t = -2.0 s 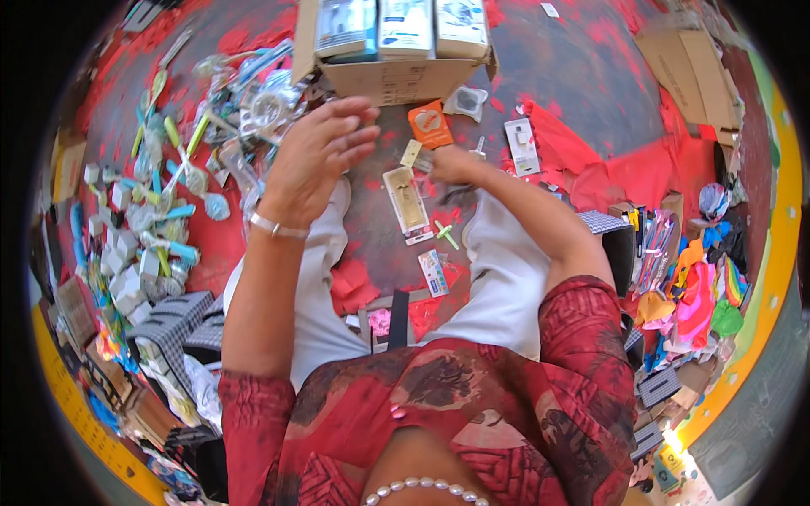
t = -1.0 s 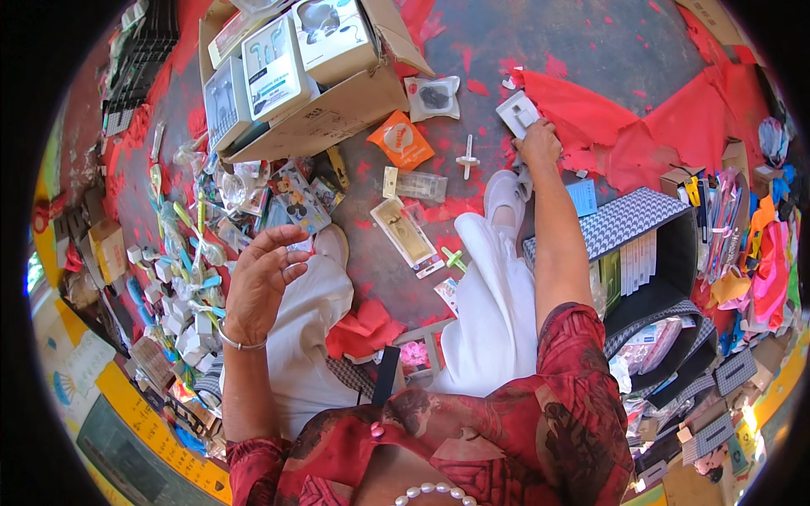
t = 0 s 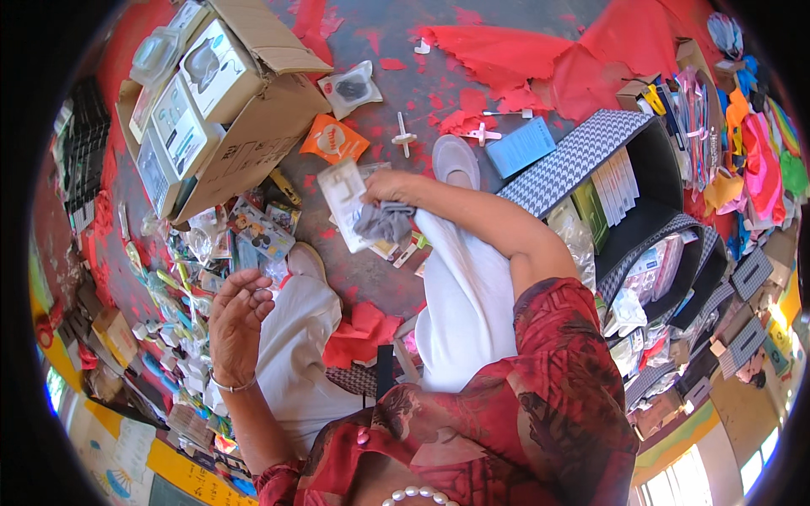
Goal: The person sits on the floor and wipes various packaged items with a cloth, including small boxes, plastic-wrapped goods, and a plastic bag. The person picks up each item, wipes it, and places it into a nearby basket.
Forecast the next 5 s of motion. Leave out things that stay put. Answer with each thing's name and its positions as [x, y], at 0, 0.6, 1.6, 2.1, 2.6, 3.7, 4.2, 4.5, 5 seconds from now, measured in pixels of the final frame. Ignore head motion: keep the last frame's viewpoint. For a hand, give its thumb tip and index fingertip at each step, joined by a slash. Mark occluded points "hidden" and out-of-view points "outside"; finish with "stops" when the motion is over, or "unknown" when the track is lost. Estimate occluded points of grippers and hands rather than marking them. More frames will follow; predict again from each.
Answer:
gray wiping cloth: [383, 223] [484, 148] [449, 166] [395, 243] [419, 191] [383, 233] [334, 354] [349, 379] [329, 341]
white blister pack: [346, 202] [350, 220] stops
pink plastic popsicle stick: [481, 134] hidden [405, 106] [339, 216] [404, 137] [312, 187] [189, 340] [194, 361] [191, 314]
cream plastic popsicle stick: [404, 137] [404, 137] [404, 137] [404, 137] [414, 133] [284, 198] [199, 326] [219, 382] [220, 316]
left hand: [243, 289]/[252, 271] [245, 290]/[255, 274] [259, 287]/[271, 271] [275, 289]/[282, 268] [274, 294]/[282, 274] [228, 264]/[249, 240] [157, 308]/[169, 264] [167, 380]/[182, 313] [174, 284]/[192, 257]
right hand: [357, 203]/[363, 204] [474, 109]/[474, 106] [413, 129]/[409, 140] [356, 223]/[351, 220] [413, 150]/[415, 148] [329, 196]/[334, 197] [236, 312]/[270, 318] [246, 339]/[278, 333] [213, 283]/[263, 299]

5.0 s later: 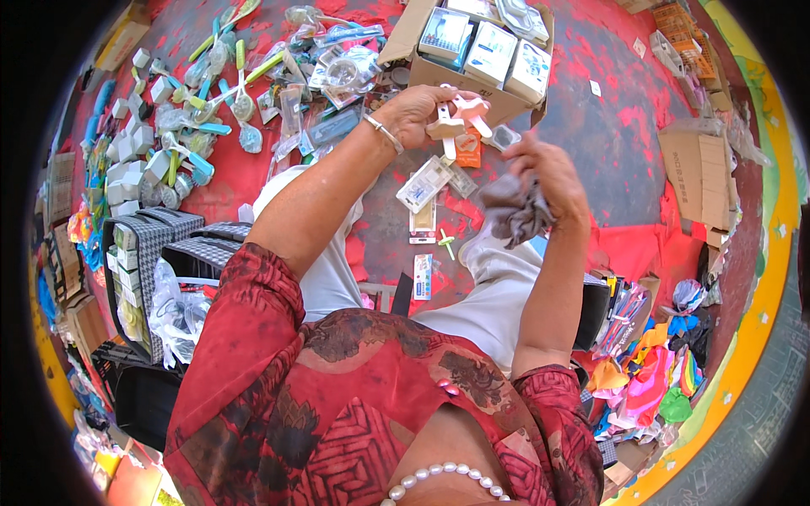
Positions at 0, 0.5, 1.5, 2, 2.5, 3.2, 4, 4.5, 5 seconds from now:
gray wiping cloth: [515, 209] [468, 94] [462, 177] [447, 155] [454, 173] [489, 124] [548, 122] [525, 144] [551, 128]
pink plastic popsicle stick: [472, 111] [483, 110] [506, 107] [515, 109] [498, 111] hidden hidden hidden [480, 126]
cream plastic popsicle stick: [445, 129] [449, 118] [458, 93] [484, 84] [473, 86] hidden hidden hidden [497, 152]
left hand: [459, 87]/[478, 100] [474, 87]/[495, 96] [444, 41]/[479, 48] [432, 30]/[463, 39] [491, 127]/[498, 121] [500, 163]/[484, 175] [499, 151]/[503, 157] [492, 159]/[480, 156] [465, 125]/[464, 126]
right hand: [524, 136]/[512, 164] [471, 121]/[474, 108] [490, 128]/[474, 126] [489, 124]/[482, 112] [467, 131]/[456, 127] [507, 121]/[505, 112] [571, 123]/[572, 123] [542, 127]/[544, 125] [593, 119]/[593, 120]

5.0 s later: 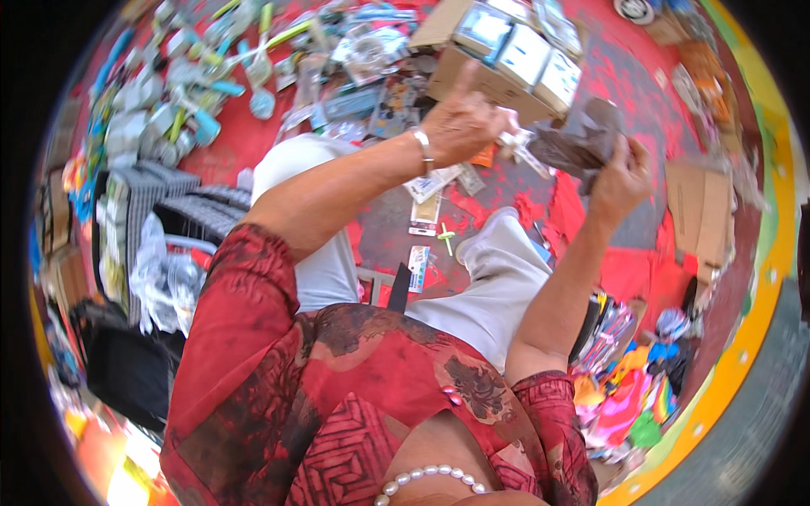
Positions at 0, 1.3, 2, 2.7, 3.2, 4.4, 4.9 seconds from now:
gray wiping cloth: [578, 138] [518, 197] [541, 145] [546, 163] [529, 166] [536, 173] [532, 180]
pink plastic popsicle stick: [509, 123] hidden [124, 211] [177, 306] [179, 325] hidden hidden
cream plastic popsicle stick: [524, 151] [519, 157] [122, 236] [182, 313] [188, 331] [173, 304] [171, 298]
left hand: [494, 120]/[492, 121] [490, 153]/[493, 147] [134, 241]/[142, 214] [192, 323]/[191, 320] [192, 330]/[199, 319] [180, 304]/[196, 301] [180, 297]/[193, 300]
right hand: [621, 136]/[620, 137] [524, 166]/[524, 160] [583, 127]/[570, 128] [559, 128]/[545, 126] [555, 132]/[542, 132] [574, 176]/[559, 174] [568, 171]/[553, 169]

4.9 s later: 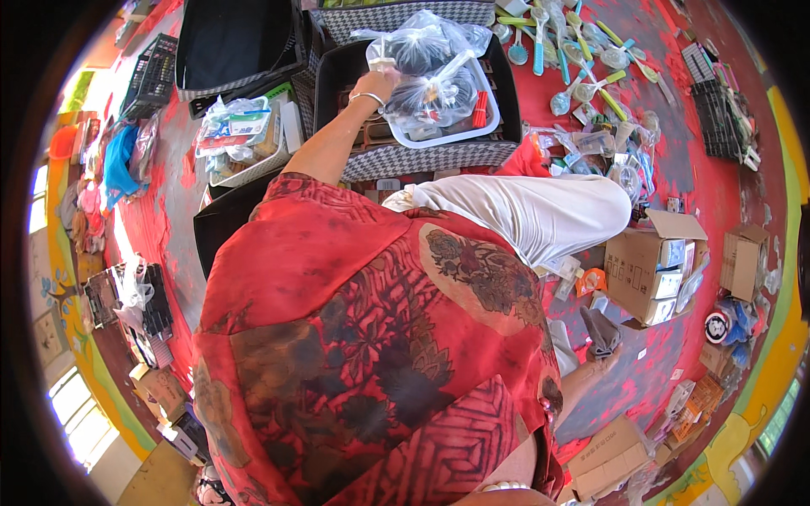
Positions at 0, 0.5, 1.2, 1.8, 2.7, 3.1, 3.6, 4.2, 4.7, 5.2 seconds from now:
gray wiping cloth: [600, 331] [598, 328] [589, 331] [602, 375] [641, 292] [630, 281] [605, 271] [595, 277] [603, 308] [630, 314]
cream plastic popsicle stick: [382, 61] [370, 76] hidden hidden hidden hidden hidden hidden hidden hidden
blue earphone box: hidden hidden hidden hidden [569, 381] [569, 381] [524, 363] [571, 381] [607, 361] [665, 332]
left hand: [392, 73]/[384, 87] [375, 89]/[370, 110] [398, 73]/[389, 71] [544, 54]/[537, 45] [650, 276]/[646, 282] [649, 276]/[643, 285] [625, 267]/[613, 273] [612, 271]/[600, 276] [614, 314]/[619, 297] [657, 315]/[645, 319]
right hand: [620, 349]/[612, 340] [620, 345]/[611, 335] [613, 337]/[608, 328] [616, 391]/[619, 383] [647, 318]/[643, 318] [601, 427]/[601, 422] [537, 341]/[512, 359] [555, 381]/[559, 372] [585, 377]/[596, 357] [648, 357]/[653, 335]

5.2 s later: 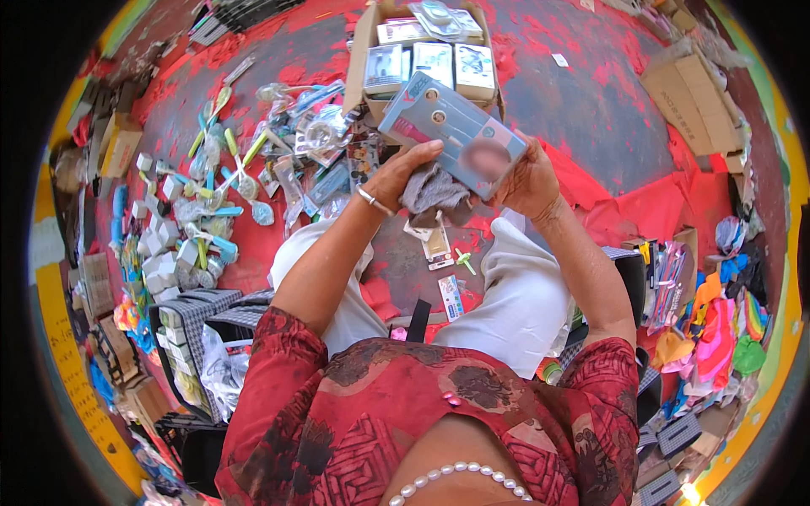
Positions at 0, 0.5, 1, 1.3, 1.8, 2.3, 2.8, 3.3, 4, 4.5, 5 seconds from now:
gray wiping cloth: [435, 194] [391, 172] [481, 142] [400, 131] [379, 189] [400, 164] [532, 107] [451, 189] [463, 107] [502, 128] [485, 116]
blue earphone box: [452, 134] [405, 125] [380, 122] [404, 120] [355, 99] [383, 120] [427, 156] [389, 127] [428, 168] [419, 155] [442, 142]
left hand: [433, 144]/[452, 148] [386, 121]/[420, 129] [383, 125]/[394, 120] [364, 117]/[389, 98] [342, 102]/[366, 106] [398, 148]/[409, 136] [376, 117]/[456, 130] [340, 101]/[410, 94] [416, 153]/[424, 145] [401, 129]/[424, 121] [433, 154]/[427, 130]
right hand: [519, 131]/[475, 135] [391, 197]/[378, 172] [500, 115]/[497, 103] [404, 126]/[428, 99] [386, 162]/[378, 149] [411, 120]/[423, 108] [557, 89]/[552, 86] [461, 153]/[462, 147] [455, 114]/[469, 96] [533, 101]/[518, 94] [476, 114]/[483, 105]

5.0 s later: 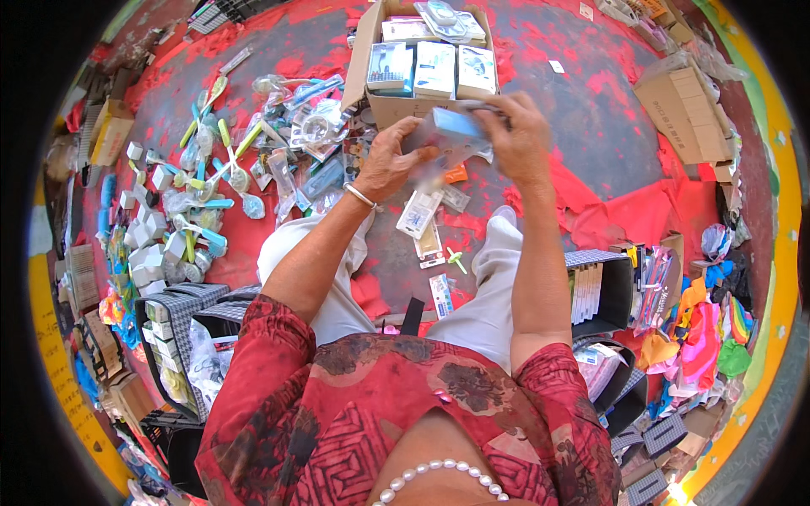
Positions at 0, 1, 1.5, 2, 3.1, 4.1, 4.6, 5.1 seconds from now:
gray wiping cloth: [491, 116] [464, 176] [394, 200] [462, 168] [468, 132] [457, 185] hidden hidden
blue earphone box: [449, 139] [394, 124] [400, 127] [415, 130] [420, 151] [399, 115] [378, 111] [423, 140]
left hand: [438, 151]/[432, 127] [369, 100]/[420, 103] [364, 102]/[413, 100] [381, 100]/[425, 102] [412, 129]/[430, 141] [374, 111]/[396, 108] [362, 118]/[382, 122] [412, 164]/[407, 146]
right hand: [483, 114]/[489, 106] [471, 126]/[463, 125] [397, 196]/[399, 180] [447, 150]/[460, 137] [459, 118]/[463, 119] [468, 141]/[469, 145] [373, 186]/[383, 179] [449, 217]/[457, 204]

